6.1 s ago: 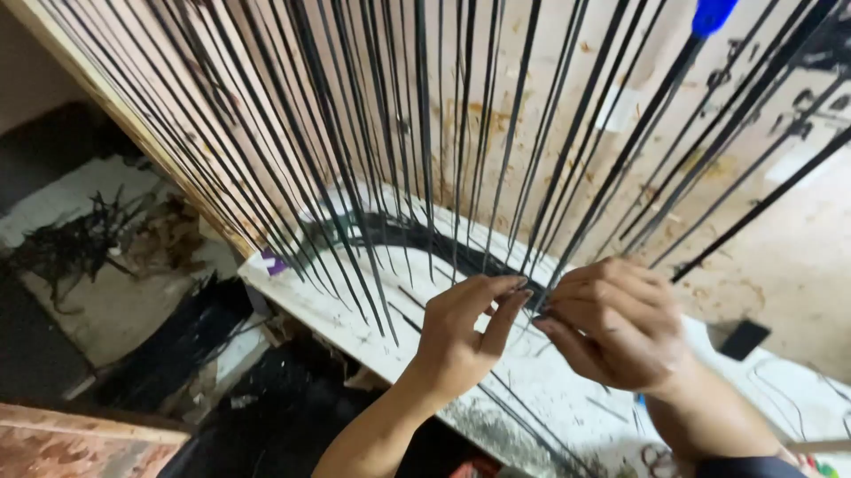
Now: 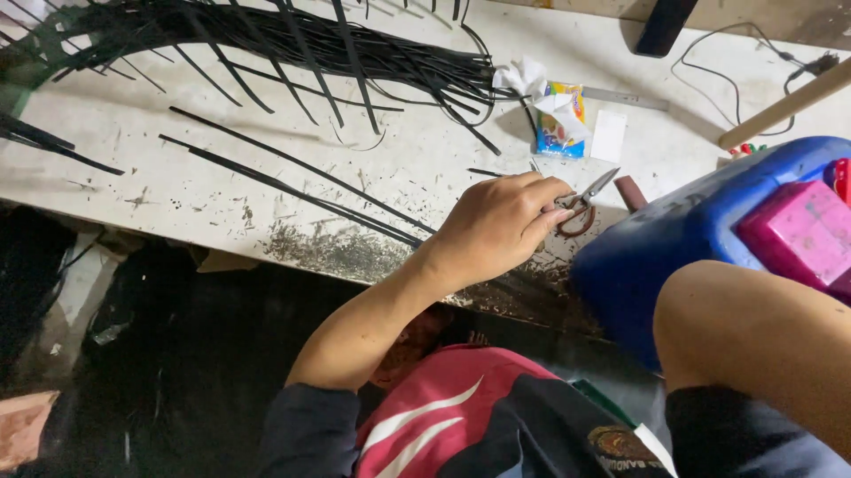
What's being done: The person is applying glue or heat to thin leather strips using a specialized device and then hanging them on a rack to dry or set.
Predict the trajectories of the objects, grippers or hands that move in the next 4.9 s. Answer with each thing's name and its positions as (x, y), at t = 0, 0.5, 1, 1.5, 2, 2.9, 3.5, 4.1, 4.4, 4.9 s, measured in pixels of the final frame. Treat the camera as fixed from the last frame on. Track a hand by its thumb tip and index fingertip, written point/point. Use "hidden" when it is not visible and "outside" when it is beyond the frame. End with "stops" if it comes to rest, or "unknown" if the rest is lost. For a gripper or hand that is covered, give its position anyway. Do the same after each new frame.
thin black leather strip: (348, 189) (348, 189) (348, 189) (348, 193) (365, 188) (606, 235) (795, 261) outside outside outside
left hand: (562, 209)/(570, 196) (548, 196)/(555, 180) (518, 190)/(528, 175) (495, 217)/(504, 204) (494, 215)/(501, 202) (599, 245)/(611, 235) (697, 225)/(689, 229) (809, 196)/(783, 204) outside outside

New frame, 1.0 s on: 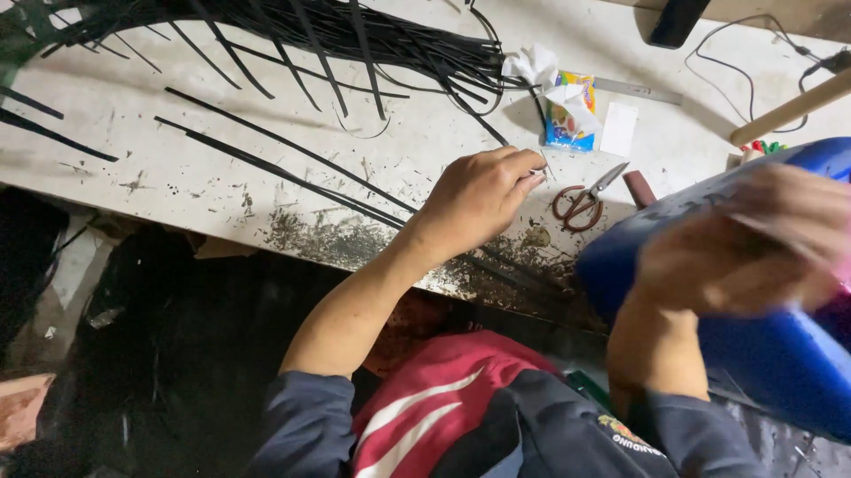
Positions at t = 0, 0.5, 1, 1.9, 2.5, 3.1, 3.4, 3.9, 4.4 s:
thin black leather strip: (348, 175) (355, 181) (372, 176) (640, 232) (835, 263) outside outside outside outside
left hand: (536, 181)/(545, 166) (510, 208)/(519, 195) (508, 206)/(515, 193) (624, 242)/(637, 231) (727, 223)/(718, 226) (850, 195)/(821, 203) outside outside outside

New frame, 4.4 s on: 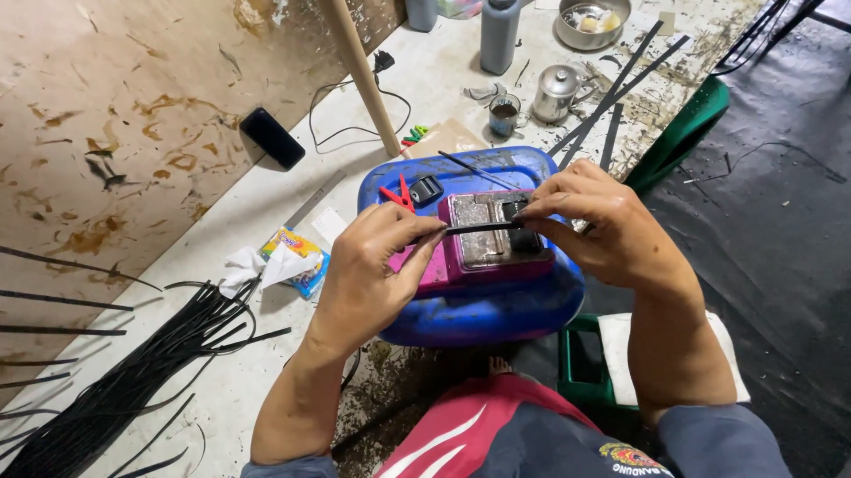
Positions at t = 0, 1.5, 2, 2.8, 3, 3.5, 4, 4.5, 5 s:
thin black leather strip: (479, 228) (485, 218) (517, 213) (512, 216) (517, 215) (509, 218) (525, 218) (521, 219) (510, 218)
left hand: (437, 238)/(443, 227) (454, 227)/(456, 225) (487, 224)/(488, 223) (492, 226)/(495, 229) (489, 226)/(495, 222) (490, 226)/(495, 227) (490, 228)/(497, 228) (492, 228)/(499, 227) (497, 227)/(503, 224)
right hand: (527, 224)/(522, 219) (530, 209)/(522, 212) (560, 212)/(557, 209) (533, 211)/(527, 217) (549, 209)/(545, 216) (526, 214)/(520, 218) (558, 212)/(557, 216) (550, 217)/(549, 224) (531, 215)/(527, 221)

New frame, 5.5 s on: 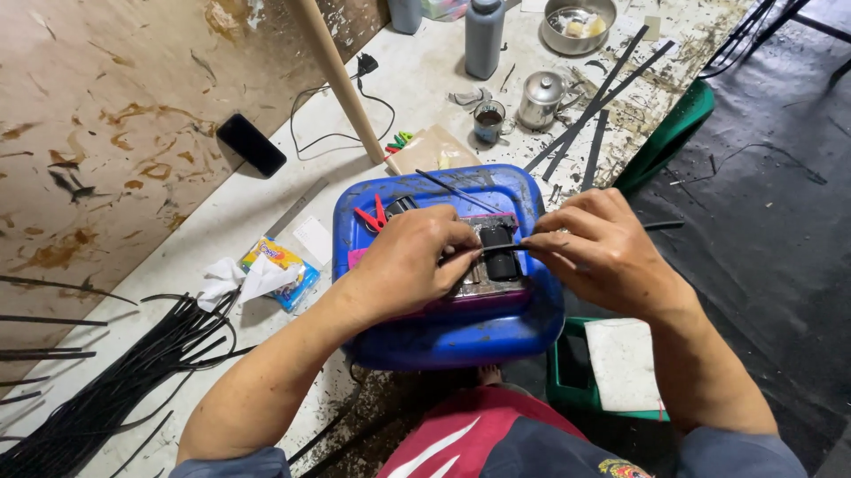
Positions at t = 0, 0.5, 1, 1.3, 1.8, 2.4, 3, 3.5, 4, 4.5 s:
thin black leather strip: (499, 248) (507, 248) (491, 248) (490, 247) (488, 240) (499, 240) (504, 238) (500, 237) (486, 235) (503, 239)
right hand: (531, 248)/(528, 248) (555, 245)/(549, 245) (510, 246)/(508, 247) (508, 244)/(506, 245) (506, 237)/(500, 235) (524, 234)/(521, 233) (539, 235)/(536, 234) (537, 234)/(532, 234) (505, 232)/(500, 235) (534, 235)/(532, 233)

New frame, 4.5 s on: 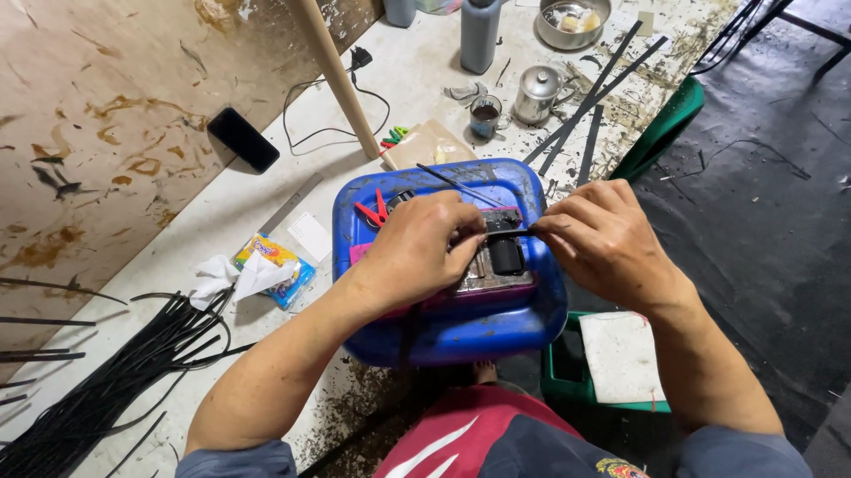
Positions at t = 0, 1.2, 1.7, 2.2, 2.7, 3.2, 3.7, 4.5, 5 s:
thin black leather strip: (507, 234) (507, 235) (496, 255) (510, 254) (504, 254) (513, 255) (517, 254) (521, 253) (507, 253)
left hand: (476, 238)/(480, 234) (474, 243)/(477, 238) (462, 262)/(465, 260) (479, 262)/(478, 260) (487, 260)/(490, 257) stops
right hand: (538, 230)/(536, 228) (543, 230)/(541, 229) (529, 247)/(528, 248) (544, 248)/(544, 248) (520, 250)/(518, 253) (543, 250)/(543, 246) (556, 249)/(556, 246) (565, 246)/(562, 243) (528, 245)/(528, 243)

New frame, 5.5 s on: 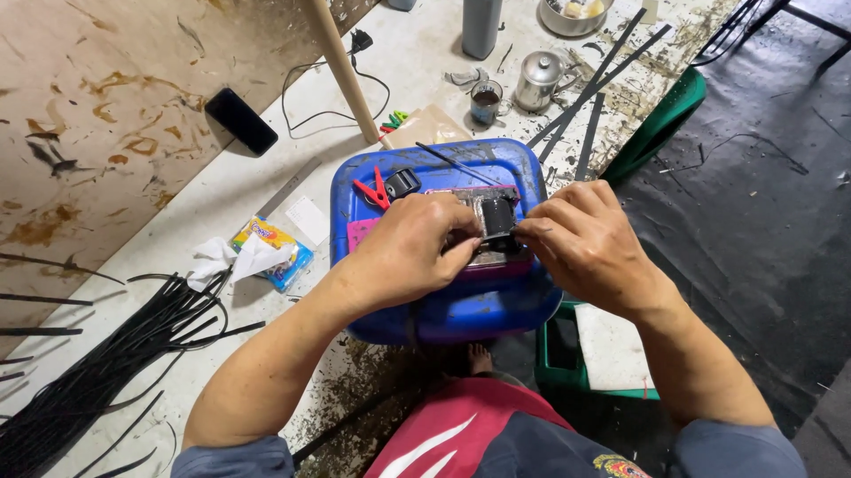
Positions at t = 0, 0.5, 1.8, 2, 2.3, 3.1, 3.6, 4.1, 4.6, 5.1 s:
thin black leather strip: (496, 236) (513, 235) (503, 237) (518, 238) (505, 237) (510, 236) (513, 235) (497, 236) (518, 236) (503, 238)
right hand: (520, 230)/(520, 229) (548, 228)/(548, 222) (525, 233)/(526, 228) (559, 231)/(561, 228) (530, 233)/(530, 229) (543, 229)/(543, 226) (548, 230)/(549, 224) (513, 229)/(515, 227) (565, 228)/(563, 224) (528, 227)/(527, 227)

